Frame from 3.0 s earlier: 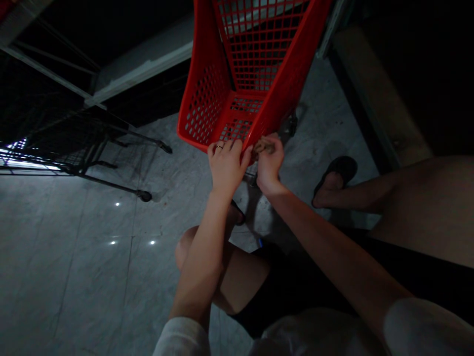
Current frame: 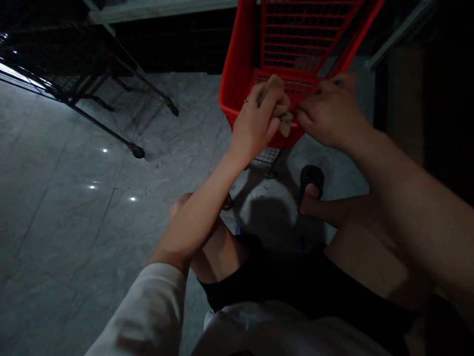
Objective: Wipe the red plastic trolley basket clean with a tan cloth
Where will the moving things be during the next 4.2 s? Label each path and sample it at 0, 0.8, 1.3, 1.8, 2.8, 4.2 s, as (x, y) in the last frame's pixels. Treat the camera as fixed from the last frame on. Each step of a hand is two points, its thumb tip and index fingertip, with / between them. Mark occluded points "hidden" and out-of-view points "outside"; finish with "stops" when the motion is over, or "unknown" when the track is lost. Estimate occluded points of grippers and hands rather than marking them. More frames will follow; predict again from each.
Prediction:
tan cloth: (279, 104) (285, 119) (237, 98) (264, 117) (224, 94) (253, 113)
left hand: (274, 120)/(287, 104) (282, 131)/(292, 114) (237, 106)/(246, 95) (262, 118)/(274, 110) (221, 104)/(223, 84) (288, 115)/(296, 116)
right hand: (296, 108)/(294, 115) (286, 111)/(284, 119) (289, 110)/(300, 122) (290, 103)/(299, 121) (285, 106)/(284, 120) (300, 82)/(283, 98)

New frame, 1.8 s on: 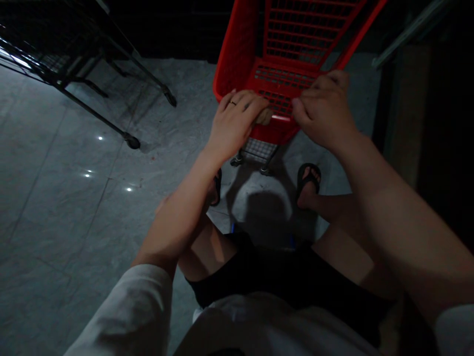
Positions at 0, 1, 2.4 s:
tan cloth: (261, 115) (222, 88) (250, 109)
left hand: (259, 115)/(272, 107) (217, 98)/(221, 77) (286, 114)/(294, 115)
right hand: (289, 102)/(297, 121) (283, 104)/(282, 119) (300, 79)/(282, 95)

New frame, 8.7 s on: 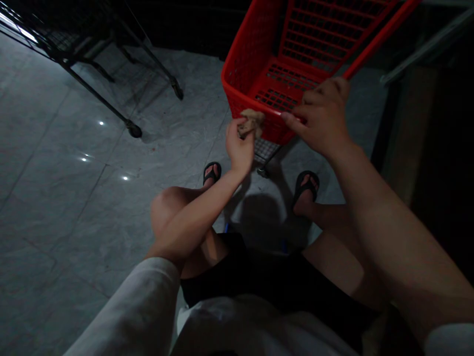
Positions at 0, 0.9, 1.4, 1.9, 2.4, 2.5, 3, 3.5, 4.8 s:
red plastic shopping trolley: (296, 59) (288, 68) (289, 68) (305, 69) (304, 66) (303, 66) (314, 63) (304, 50) (298, 56)
tan cloth: (250, 123) (232, 120) (274, 144) (260, 145) (248, 134) (269, 143) (247, 106) (322, 90) (299, 130)
left hand: (250, 127)/(246, 122) (235, 120)/(229, 121) (283, 150)/(281, 147) (260, 151)/(260, 147) (253, 132)/(247, 134) (273, 141)/(266, 141) (250, 108)/(237, 110) (303, 111)/(312, 99) (270, 117)/(276, 110)
right hand: (278, 114)/(277, 120) (276, 114)/(281, 124) (277, 111)/(278, 121) (274, 118)/(271, 124) (274, 116)/(271, 122) (273, 117)/(267, 122) (287, 104)/(275, 117) (276, 127)/(281, 105) (298, 132)/(311, 127)

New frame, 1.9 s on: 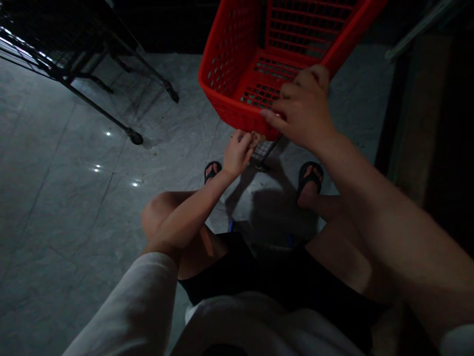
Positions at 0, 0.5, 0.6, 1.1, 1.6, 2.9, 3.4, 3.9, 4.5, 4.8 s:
red plastic shopping trolley: (274, 54) (273, 52) (272, 52) (282, 47) (268, 34) (277, 42) (278, 42) (266, 29) (261, 30) (255, 26)
tan cloth: (253, 139) (238, 130) (260, 137) (226, 101) (300, 75) (288, 120) (314, 112) (343, 67) (320, 61) (290, 83)
left hand: (253, 146)/(253, 142) (244, 127)/(238, 130) (264, 134)/(257, 135) (227, 103)/(218, 107) (275, 101)/(289, 86) (256, 110)/(263, 102) (276, 117)/(294, 100) (253, 105)/(257, 100) (262, 101)/(278, 86) (263, 100)/(270, 79)
right hand: (258, 111)/(258, 118) (258, 108)/(258, 115) (258, 110)/(255, 115) (270, 95)/(261, 109) (263, 120)/(266, 96) (287, 122)/(300, 115) (319, 104)/(326, 97) (316, 96)/(322, 70) (316, 79)/(304, 58) (292, 103)/(280, 88)

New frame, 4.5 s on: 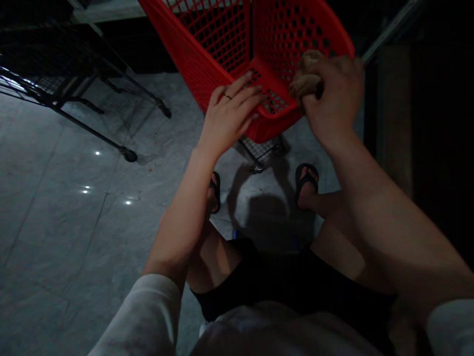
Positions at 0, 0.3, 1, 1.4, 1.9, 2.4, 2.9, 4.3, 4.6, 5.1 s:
red plastic shopping trolley: (252, 54) (247, 52) (226, 62) (206, 68) (187, 74) (182, 71) (180, 66) (159, 78) (157, 85) (156, 84)
tan cloth: (306, 76) (282, 97) (299, 93) (289, 100) (282, 87) (289, 80) (286, 93) (265, 106) (297, 92) (286, 93)
left hand: (259, 114)/(271, 99) (260, 113)/(264, 94) (258, 95)/(253, 90) (241, 96)/(235, 97) (242, 100)/(230, 104) (240, 101)/(227, 109) (240, 106)/(228, 112) (245, 104)/(241, 109) (240, 108)/(248, 100) (236, 102)/(241, 99)
right hand: (304, 92)/(291, 75) (286, 113)/(273, 101) (302, 107)/(290, 92) (288, 114)/(279, 97) (284, 108)/(274, 86) (295, 93)/(281, 82) (297, 104)/(276, 92) (268, 123)/(260, 111) (293, 105)/(293, 99) (284, 106)/(283, 98)

